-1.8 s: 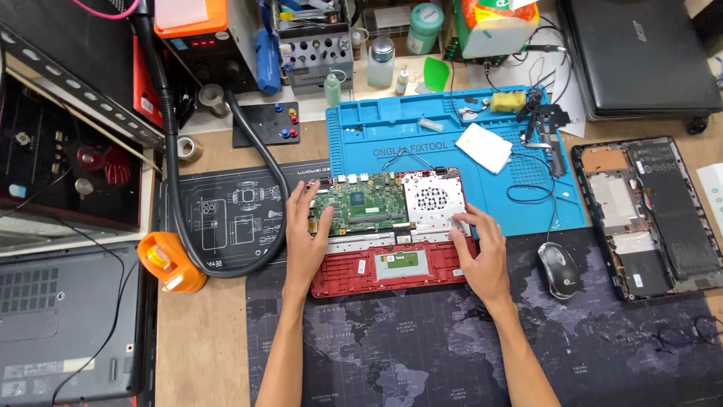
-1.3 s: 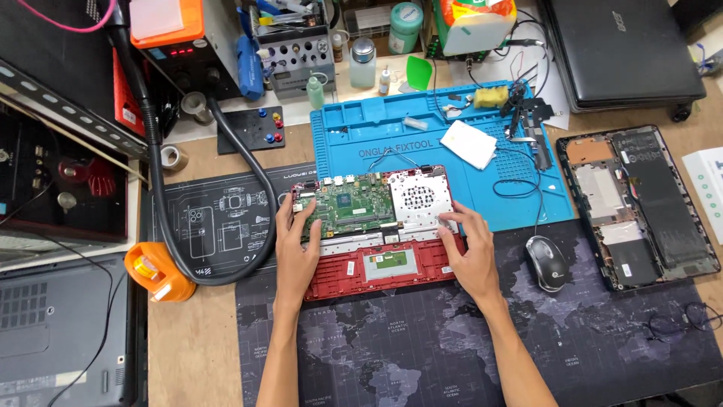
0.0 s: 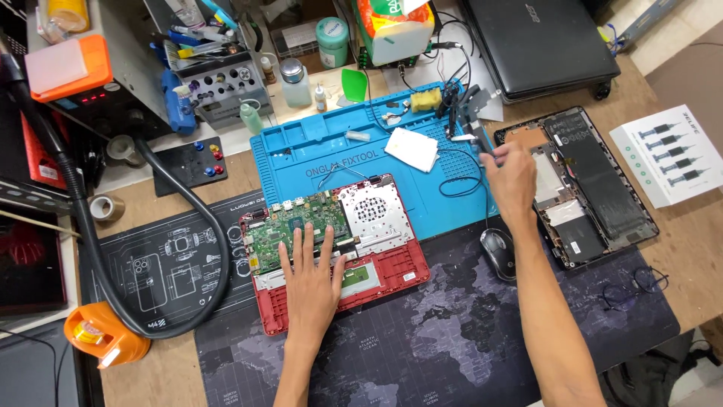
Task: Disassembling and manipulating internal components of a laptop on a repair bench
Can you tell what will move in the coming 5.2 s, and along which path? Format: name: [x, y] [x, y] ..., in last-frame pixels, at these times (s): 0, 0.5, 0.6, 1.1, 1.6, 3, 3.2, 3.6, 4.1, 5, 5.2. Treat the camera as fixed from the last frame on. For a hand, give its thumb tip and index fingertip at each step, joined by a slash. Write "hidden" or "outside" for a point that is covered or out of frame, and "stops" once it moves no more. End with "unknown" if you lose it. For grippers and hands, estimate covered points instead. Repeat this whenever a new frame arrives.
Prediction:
metal heatsink with copper heat pipe: [478, 127] [526, 177] [447, 180] [303, 262] [301, 268] [281, 237] [281, 231] stops
left hand: [345, 261]/[331, 226] [342, 262]/[328, 230] [337, 265]/[331, 239] [280, 286]/[286, 298] [296, 298]/[297, 313] [248, 252]/[247, 238] [263, 248]/[258, 231] [269, 252]/[265, 233] [268, 252]/[267, 232] [271, 251]/[267, 230] [268, 248]/[258, 226]
right hand: [483, 156]/[495, 156] [528, 175]/[530, 188] [490, 201]/[493, 205] [371, 251]/[364, 249] [352, 259]/[348, 247] [334, 226]/[321, 219] [328, 221]/[317, 215] [330, 225]/[317, 220] [326, 232]/[314, 222] [320, 233]/[314, 221] [320, 233]/[313, 221]

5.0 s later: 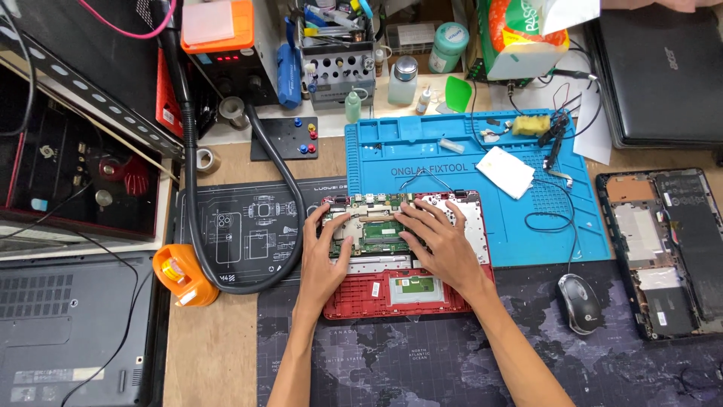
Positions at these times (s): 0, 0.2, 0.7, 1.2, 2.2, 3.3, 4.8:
left hand: [350, 237]/[351, 217] [350, 235]/[345, 211] [337, 219]/[337, 201] [334, 218]/[339, 205] [337, 220]/[341, 207] [361, 139]/[363, 136] [366, 129]/[365, 129]
right hand: [399, 233]/[396, 219] [399, 232]/[395, 219] [338, 164]/[322, 132] [311, 129]/[299, 89] [481, 179]/[480, 160] [488, 191]/[487, 174] [488, 191]/[487, 175]

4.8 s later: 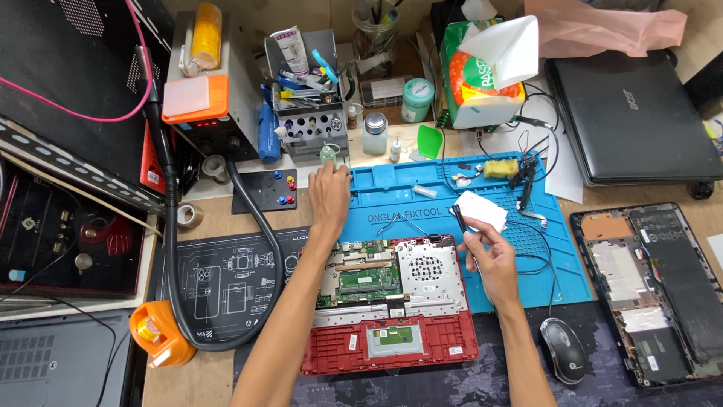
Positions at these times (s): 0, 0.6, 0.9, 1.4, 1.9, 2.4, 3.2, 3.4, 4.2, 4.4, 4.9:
dark-handled precision screwdriver: [464, 230] [466, 233] [478, 242] [397, 237] [374, 243] [373, 243] [417, 232] [417, 237] [371, 246] stops
left hand: [348, 178]/[347, 178] [340, 192]/[342, 193] [311, 246]/[314, 246] [305, 263]/[306, 266] [300, 264]/[304, 265] [300, 264]/[305, 267] [321, 274]/[317, 246] [338, 280]/[333, 255] [346, 279]/[346, 260] stops
right hand: [467, 236]/[465, 219] [468, 236]/[464, 225] [477, 229]/[469, 220] [402, 237]/[405, 228] [381, 243]/[386, 233] [380, 244]/[386, 233] [423, 234]/[438, 217] [416, 240]/[462, 221] [374, 251]/[381, 236] [365, 249]/[371, 230] [361, 250]/[371, 237]

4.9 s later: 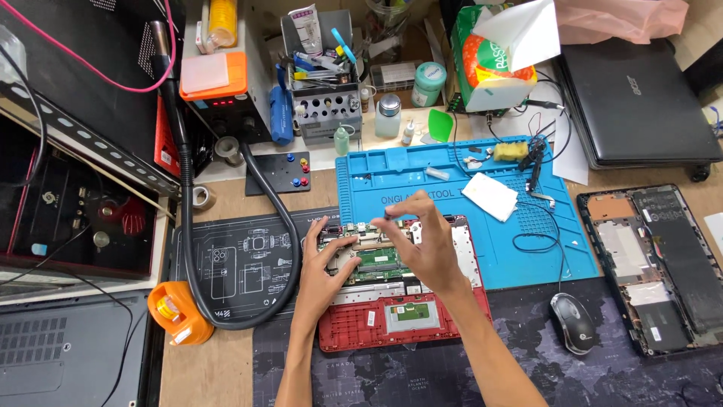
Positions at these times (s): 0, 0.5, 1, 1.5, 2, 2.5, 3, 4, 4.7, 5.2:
dark-handled precision screwdriver: [387, 216] [382, 210] [378, 222] [453, 176] [459, 172] [469, 171] [475, 170] [478, 171] [461, 181] [430, 200]
left hand: [360, 257]/[358, 238] [360, 258]/[358, 237] [358, 254]/[356, 235] [358, 183]/[357, 175] [355, 163]/[358, 156] [354, 166]/[355, 161] [349, 165]/[353, 162] [352, 166]/[353, 166] [361, 221]/[362, 223] [344, 223]/[348, 220]
right hand: [379, 224]/[390, 211] [383, 220]/[382, 208] [379, 230]/[383, 218] [456, 172]/[484, 154] [464, 170]/[489, 150] [477, 169]/[504, 150] [486, 167]/[515, 149] [483, 168]/[513, 149] [474, 177]/[486, 165] [443, 199]/[461, 185]

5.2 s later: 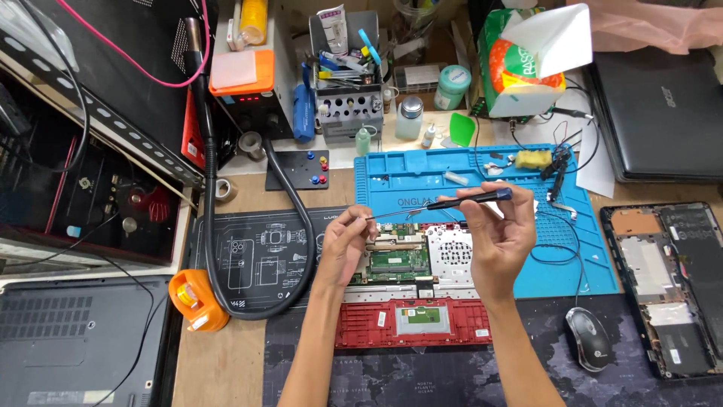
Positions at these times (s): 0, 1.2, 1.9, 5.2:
dark-handled precision screwdriver: [452, 202] [374, 239] [375, 239] [424, 212]
left hand: [363, 220]/[367, 218] [358, 257]/[353, 226] [358, 257]/[368, 249] unknown
right hand: [465, 201]/[484, 189] [380, 243]/[385, 227] [367, 244]/[378, 231] [409, 224]/[407, 215]

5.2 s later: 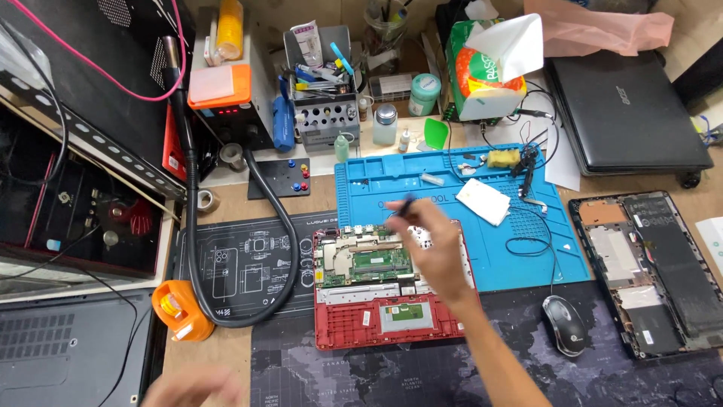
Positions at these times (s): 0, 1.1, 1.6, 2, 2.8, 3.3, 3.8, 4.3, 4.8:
dark-handled precision screwdriver: [402, 210] [493, 271] [505, 267] [463, 191] [311, 131] hidden hidden hidden hidden
right hand: [389, 222]/[387, 214] [487, 247]/[478, 275] [510, 238]/[491, 254] [466, 187]/[473, 172] [308, 136]/[311, 134] [324, 152]/[314, 145] [463, 157]/[461, 154] [467, 165]/[466, 162] [473, 161]/[472, 162]

